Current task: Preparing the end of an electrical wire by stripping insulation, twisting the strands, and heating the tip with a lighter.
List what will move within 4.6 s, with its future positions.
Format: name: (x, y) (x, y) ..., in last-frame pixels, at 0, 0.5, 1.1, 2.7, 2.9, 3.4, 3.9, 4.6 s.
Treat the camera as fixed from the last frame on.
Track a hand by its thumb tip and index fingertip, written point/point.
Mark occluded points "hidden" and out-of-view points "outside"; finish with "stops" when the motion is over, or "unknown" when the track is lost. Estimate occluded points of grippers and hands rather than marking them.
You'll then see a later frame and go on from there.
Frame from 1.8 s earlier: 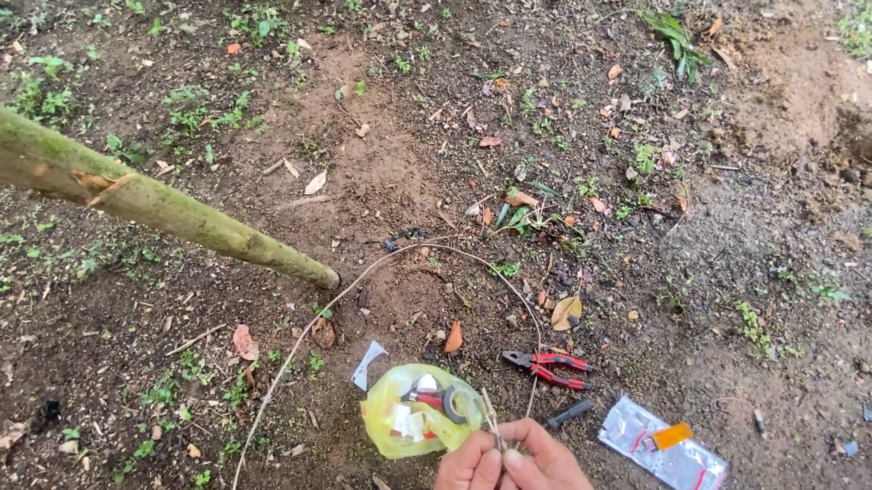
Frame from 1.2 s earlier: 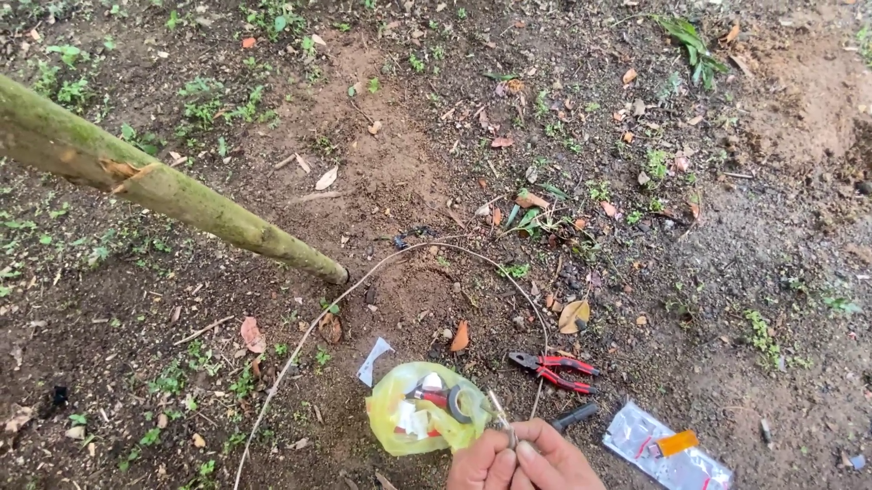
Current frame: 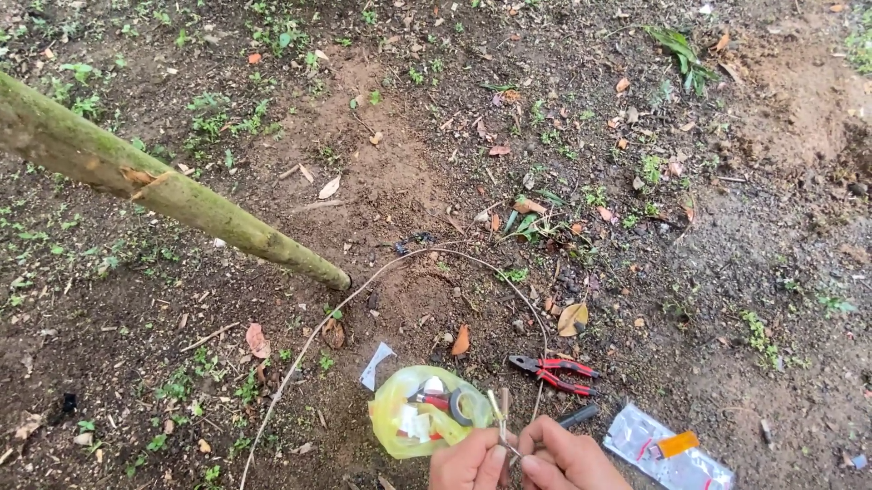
left hand: (499, 451)/(509, 448) (505, 457)/(518, 441) (527, 465)/(546, 451) (518, 464)/(536, 458) (515, 469)/(533, 447) (533, 470)/(541, 448) (547, 473)/(550, 448) (516, 450)/(530, 411)
right hand: (529, 462)/(529, 455) (523, 473)/(522, 487) (547, 475)/(515, 456) (564, 476)/(546, 451) (548, 475)/(538, 440) (537, 474)/(532, 448) (551, 474)/(540, 469) (541, 453)/(528, 434)

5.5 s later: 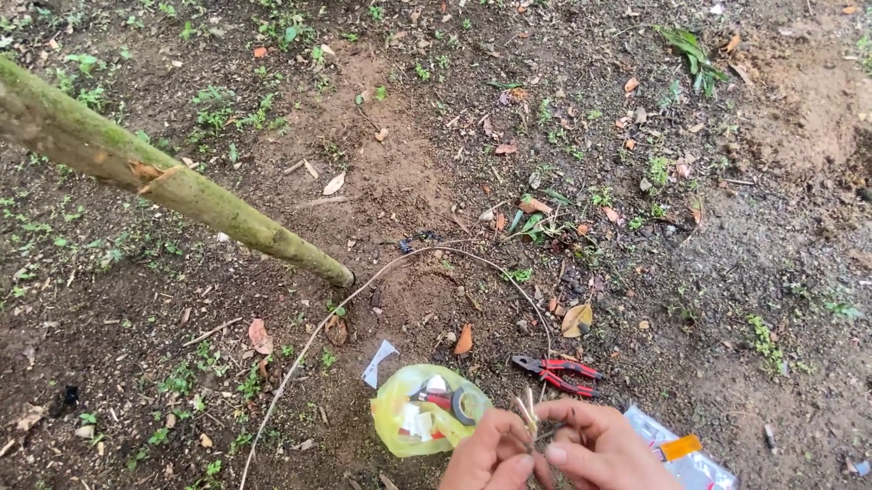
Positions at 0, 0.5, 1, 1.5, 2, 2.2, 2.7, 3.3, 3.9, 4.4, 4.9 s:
red-handled pliers: (553, 370) (553, 370) (553, 370) (553, 370) (553, 370) (553, 370) (553, 370) (548, 368) (599, 372) (512, 369) (559, 363)
left hand: (526, 461)/(525, 440) (529, 468)/(526, 458) (517, 460)/(526, 454) (522, 473)/(529, 473) (499, 441)/(500, 449) (492, 436)/(501, 435) (484, 437)/(503, 421) (483, 448)/(497, 437) (492, 446)/(505, 441) (512, 458)/(518, 454) (515, 465)/(519, 458)
right hand: (551, 455)/(532, 422) (542, 447)/(543, 450) (539, 451)/(538, 453) (539, 453)/(541, 456) (640, 402)/(647, 407) (625, 414)/(636, 403) (556, 395)/(563, 378) (561, 395)/(563, 382) (610, 463)/(612, 457) (522, 450)/(524, 442) (537, 442)/(534, 412)

